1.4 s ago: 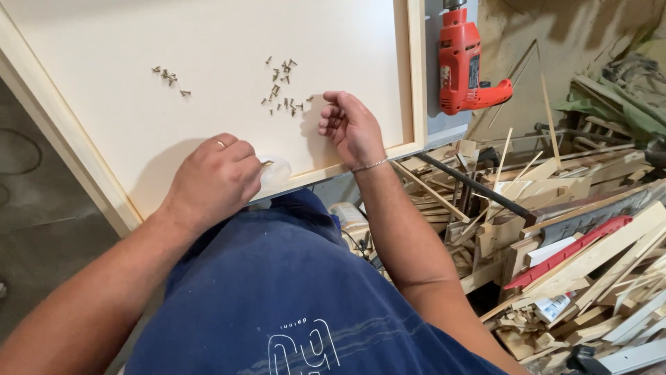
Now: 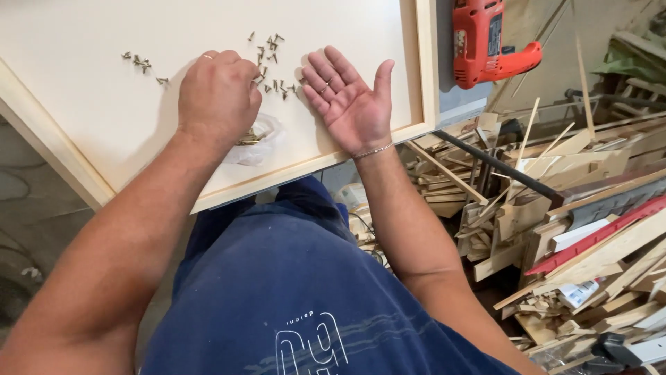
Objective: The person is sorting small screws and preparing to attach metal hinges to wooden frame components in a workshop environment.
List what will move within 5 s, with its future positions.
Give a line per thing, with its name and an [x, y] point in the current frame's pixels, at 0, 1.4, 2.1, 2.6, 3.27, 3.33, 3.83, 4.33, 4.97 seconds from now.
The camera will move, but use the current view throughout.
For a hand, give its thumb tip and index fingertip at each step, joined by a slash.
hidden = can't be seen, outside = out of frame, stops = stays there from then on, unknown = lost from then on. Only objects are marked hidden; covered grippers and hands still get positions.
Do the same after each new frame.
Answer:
handful of small screws: [327, 84] [332, 89] [329, 109] [339, 115] [339, 103] [339, 102] [339, 92] hidden hidden
left hand: [245, 87]/[254, 81] [242, 87]/[248, 88] [220, 83]/[226, 71] [224, 84]/[229, 89] [278, 81]/[272, 96] [276, 84]/[272, 98] [279, 81]/[279, 86] unknown
right hand: [393, 62]/[324, 50] [388, 64]/[328, 55] [365, 76]/[321, 89] [340, 83]/[324, 92] [299, 91]/[299, 92] [300, 91]/[300, 92] [338, 77]/[329, 81] [348, 51]/[333, 60] [278, 89]/[293, 89]

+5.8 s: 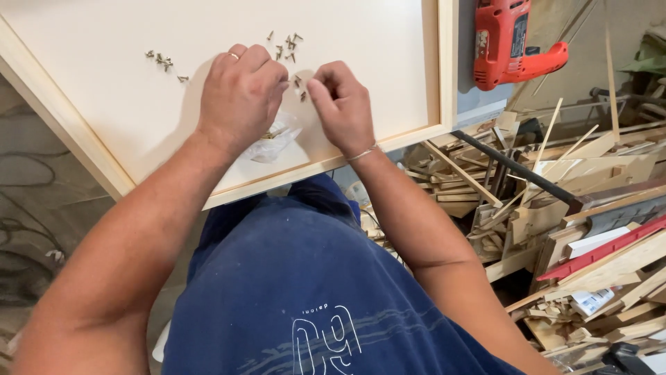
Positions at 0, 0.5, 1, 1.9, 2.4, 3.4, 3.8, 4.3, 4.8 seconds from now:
left hand: [284, 82]/[278, 85] [253, 36]/[254, 36] [249, 23]/[249, 26] [215, 71]/[215, 73] [249, 131]/[245, 120] [196, 112]/[190, 115] [133, 58]/[123, 53] [109, 68]/[107, 66] [116, 46]/[125, 51]
right hand: [310, 84]/[313, 87] [299, 66]/[300, 60] [292, 57]/[299, 54] [309, 37]/[310, 33] [310, 35]/[309, 29] [305, 43]/[308, 38] [307, 40]/[309, 44] [306, 36]/[305, 40] [304, 34]/[304, 38]

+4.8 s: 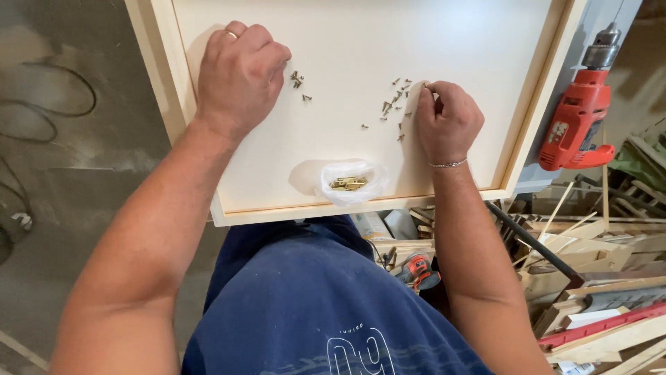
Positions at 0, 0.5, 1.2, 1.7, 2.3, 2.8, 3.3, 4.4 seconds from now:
left hand: [268, 56]/[278, 64] [273, 68]/[275, 77] [277, 66]/[274, 78] [274, 94]/[266, 84] [272, 79]/[269, 88] [277, 82]/[271, 94] [271, 87]/[278, 76] [255, 66]/[266, 56]

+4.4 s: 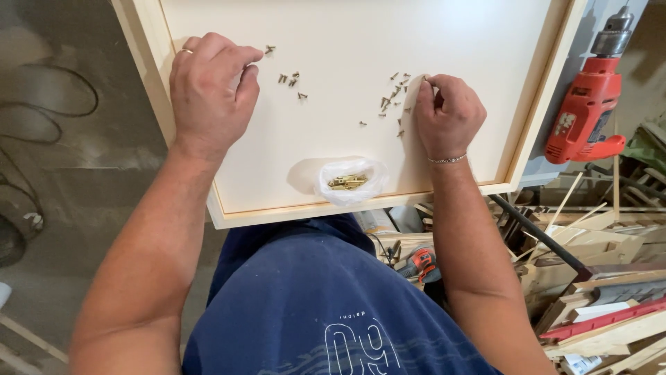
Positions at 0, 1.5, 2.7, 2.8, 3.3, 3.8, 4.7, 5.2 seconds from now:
light wooden rectangular frame: [360, 65] [360, 65] [353, 88] [362, 84] [354, 42] [346, 23] outside outside
left hand: [248, 67]/[259, 57] [357, 238]/[353, 237] [320, 272]/[319, 255] [314, 288]/[313, 270] [291, 320]/[266, 297] [303, 305]/[265, 289] [326, 301]/[272, 280] [333, 302]/[278, 282]
right hand: [430, 81]/[430, 85] [357, 222]/[356, 216] [409, 312]/[413, 307] [399, 324]/[399, 324] [396, 346]/[388, 351] [409, 314]/[410, 314] [440, 345]/[437, 350] [444, 349]/[445, 356]

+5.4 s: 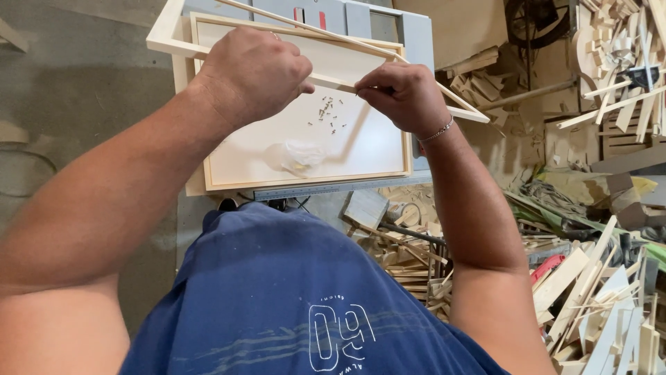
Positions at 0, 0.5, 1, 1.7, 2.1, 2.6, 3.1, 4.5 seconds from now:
light wooden rectangular frame: [304, 44] [303, 44] [296, 63] [290, 109] stops
left hand: [310, 87]/[284, 81] [310, 88]/[283, 82] [298, 121]/[279, 112] [269, 195]/[267, 186] stops
right hand: [357, 90]/[358, 87] [356, 91]/[358, 90] [349, 116]/[348, 114] [370, 111]/[369, 111] [396, 106]/[386, 106] [411, 108]/[388, 105] [422, 104]/[387, 103] [375, 113]/[375, 115]

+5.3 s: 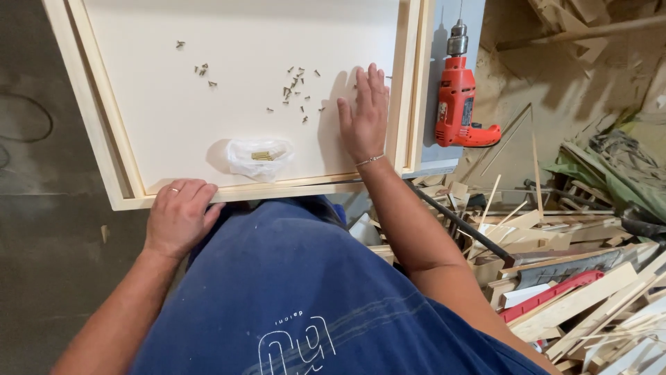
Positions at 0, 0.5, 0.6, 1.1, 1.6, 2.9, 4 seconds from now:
few small screws: hidden hidden hidden [295, 88] [327, 87] [341, 87] [315, 76]
left hand: [223, 204]/[214, 189] [238, 171]/[226, 168] [242, 163]/[231, 160] [255, 138]/[245, 139] [270, 95]/[262, 97] [288, 76]/[286, 73] [289, 73]/[284, 75]
right hand: [340, 98]/[356, 72] [315, 92]/[314, 94] [317, 90]/[316, 92] [296, 86]/[302, 93] [328, 85]/[326, 80] [339, 71]/[340, 78] [314, 73]/[314, 75]

